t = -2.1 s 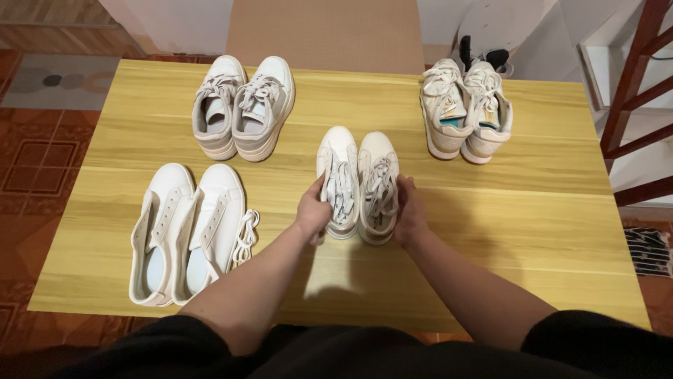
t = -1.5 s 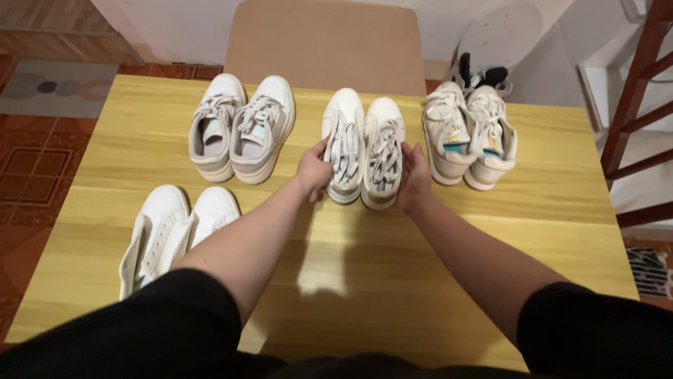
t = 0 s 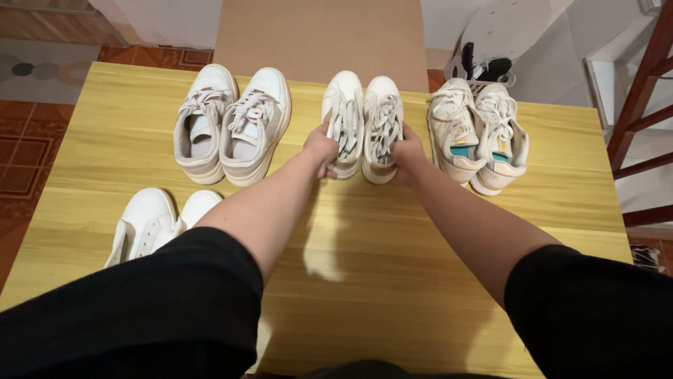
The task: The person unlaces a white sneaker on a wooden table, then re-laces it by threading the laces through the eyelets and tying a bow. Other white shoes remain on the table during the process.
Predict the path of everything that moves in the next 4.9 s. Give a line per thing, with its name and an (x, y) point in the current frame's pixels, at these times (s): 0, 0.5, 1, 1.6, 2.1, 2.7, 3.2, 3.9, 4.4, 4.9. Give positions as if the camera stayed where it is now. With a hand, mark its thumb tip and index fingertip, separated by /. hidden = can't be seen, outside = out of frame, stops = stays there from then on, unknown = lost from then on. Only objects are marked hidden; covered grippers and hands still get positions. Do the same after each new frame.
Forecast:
small white sneaker with tucked laces: (343, 123) (379, 132) stops
small white sneaker with tucked laces: (382, 130) (424, 136) stops
chunky white sneaker, left foot: (205, 124) (205, 124) (242, 133) (247, 132) (255, 132) (338, 267) (373, 293) (385, 294) (390, 304) (390, 300)
chunky white sneaker, right foot: (254, 126) (254, 126) (281, 140) (283, 136) (295, 137) (411, 298) (454, 337) (475, 360) (484, 375) (485, 369)
left hand: (336, 149)/(334, 121) (310, 117)/(316, 113) (231, 125)/(221, 109) (230, 150)/(227, 120) (241, 159)/(235, 118) (314, 302)/(312, 250) (349, 319)/(349, 268) (362, 325)/(361, 274) (369, 345)/(369, 294) (373, 337)/(361, 288)
right hand: (390, 149)/(390, 122) (388, 125)/(397, 107) (309, 138)/(311, 132) (293, 160)/(316, 133) (314, 166)/(331, 131) (414, 305)/(422, 250) (449, 316)/(451, 265) (461, 320)/(461, 272) (469, 343)/(472, 286) (470, 337)/(477, 284)

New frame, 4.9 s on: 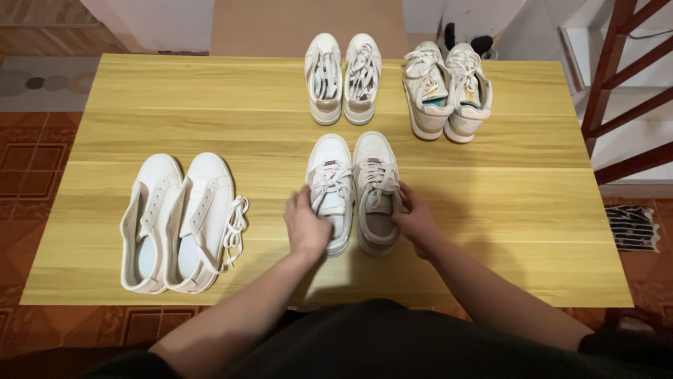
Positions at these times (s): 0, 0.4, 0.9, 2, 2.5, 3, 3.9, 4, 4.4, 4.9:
chunky white sneaker, left foot: (330, 193) (324, 192) (324, 192) (331, 196) (342, 198) stops
chunky white sneaker, right foot: (376, 193) (377, 193) (399, 195) (455, 202) stops
white shoelace of the chunky sneaker: (332, 180) (332, 180) (332, 180) (332, 180) (332, 180) (332, 180) (332, 180) (332, 180) (348, 189) (341, 193)
left hand: (319, 218)/(307, 183) (365, 192)/(353, 176) (391, 188)/(387, 177) (323, 213)/(305, 178) (334, 217)/(319, 180) (336, 222)/(323, 185) (342, 208)/(327, 189) (338, 198)/(329, 189) (334, 191)/(329, 191) (318, 194)/(313, 192)
right hand: (395, 219)/(400, 184) (406, 183)/(402, 176) (418, 193)/(409, 182) (374, 205)/(384, 181) (395, 208)/(409, 185) (396, 202)/(405, 183) (378, 187)/(371, 184) (379, 179)/(373, 183) (361, 169)/(364, 172) (380, 174)/(381, 179)

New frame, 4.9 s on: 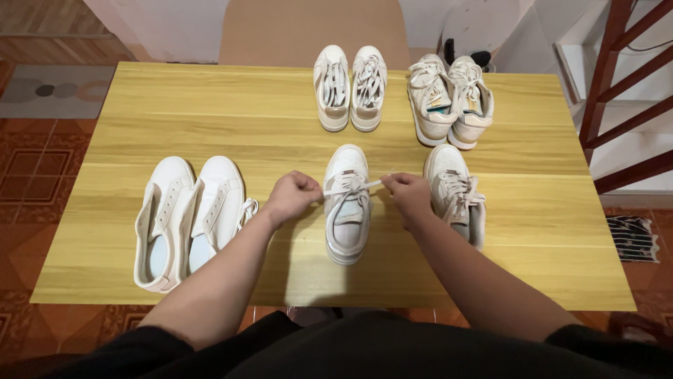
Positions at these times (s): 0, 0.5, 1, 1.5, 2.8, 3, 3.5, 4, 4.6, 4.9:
left hand: (321, 196)/(316, 195) (270, 185)/(263, 190) (258, 192)/(247, 197) (279, 171)/(278, 169) (345, 197)/(343, 193) (347, 199)/(345, 190) (347, 199)/(339, 196) (343, 196)/(338, 194) (345, 187)/(343, 186) (338, 170)/(340, 167)
right hand: (383, 178)/(384, 182) (387, 180)/(386, 186) (424, 176)/(421, 178) (418, 163)/(416, 167) (359, 198)/(360, 192) (360, 198)/(362, 195) (364, 198)/(365, 195) (366, 195)/(370, 193) (367, 189)/(367, 184) (362, 171)/(360, 176)

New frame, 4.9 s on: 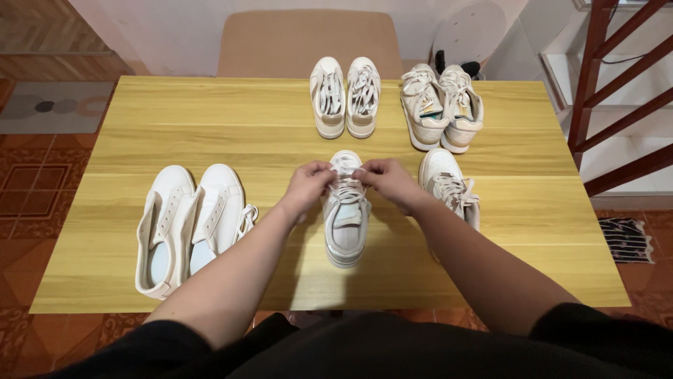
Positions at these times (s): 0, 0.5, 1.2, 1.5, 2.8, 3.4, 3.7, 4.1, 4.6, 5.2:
white shoelace of the chunky sneaker: (346, 185) (347, 191) (348, 191) (357, 190) (347, 188) (359, 203) (358, 200) (353, 191) stops
left hand: (333, 173)/(335, 169) (274, 173)/(278, 170) (309, 183)/(308, 184) (349, 190)/(351, 186) (327, 167)/(328, 169) (362, 196)/(362, 196) (355, 197)/(358, 191) (347, 173)/(348, 170) (335, 162)/(333, 158) (337, 226)/(326, 225)
right hand: (357, 173)/(355, 178) (407, 165)/(401, 170) (382, 193)/(374, 176) (372, 207)/(376, 204) (359, 219)/(371, 217) (361, 222)/(372, 217) (361, 220)/(372, 217) (361, 220)/(372, 217) (362, 218)/(374, 213) (374, 191)/(378, 193)

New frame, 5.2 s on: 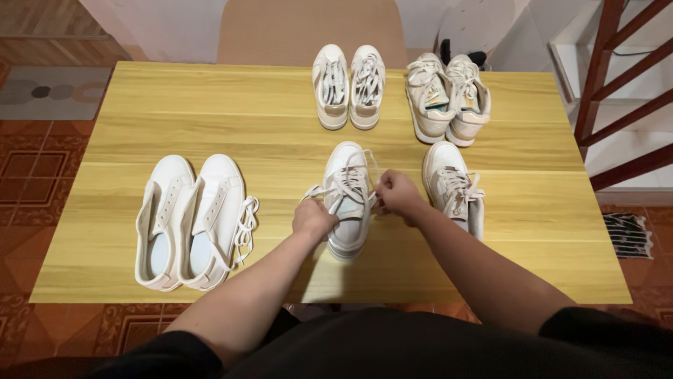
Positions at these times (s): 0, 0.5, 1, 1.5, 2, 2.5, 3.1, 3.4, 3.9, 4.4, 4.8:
white shoelace of the chunky sneaker: (350, 183) (351, 182) (349, 184) (353, 183) (350, 181) (335, 178) (348, 183) (340, 182) (341, 190) stops
left hand: (337, 221)/(326, 221) (337, 222)/(325, 220) (338, 222)/(325, 221) (339, 222)/(325, 218) (327, 206)/(345, 199) (341, 196)/(335, 197) (326, 182)/(323, 186) (325, 180)/(324, 181) (340, 210)/(333, 193) (337, 207)/(331, 194) (332, 196)/(326, 195)
right hand: (375, 187)/(379, 189) (393, 170)/(389, 176) (372, 190)/(376, 194) (406, 170)/(408, 177) (382, 181)/(390, 174) (340, 180)/(346, 182) (381, 230)/(360, 231) (349, 190)/(343, 175) (335, 190)/(334, 186) (341, 170)/(341, 170) (360, 198)/(372, 187)

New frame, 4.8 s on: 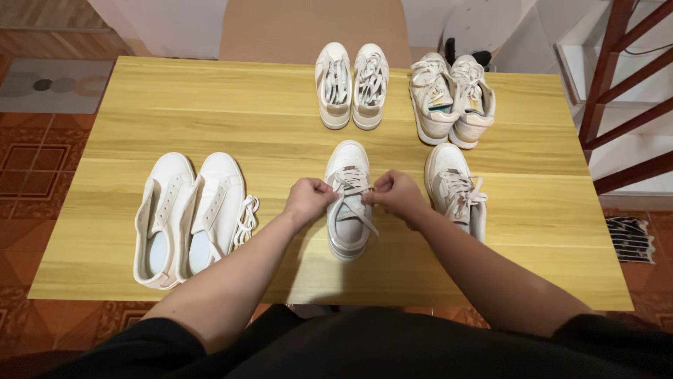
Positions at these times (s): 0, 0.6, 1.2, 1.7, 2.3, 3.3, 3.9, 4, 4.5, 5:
left hand: (336, 196)/(330, 196) (303, 175)/(303, 177) (339, 196)/(331, 203) (329, 190)/(325, 197) (297, 170)/(296, 173) (304, 181)/(311, 188) (281, 154)/(283, 159) (294, 157)/(289, 157) (340, 200)/(323, 161) (333, 201)/(330, 184)
right hand: (364, 199)/(377, 188) (369, 202)/(377, 202) (369, 202)/(377, 201) (369, 202)/(378, 202) (367, 202)/(375, 202) (369, 203)/(377, 203) stops

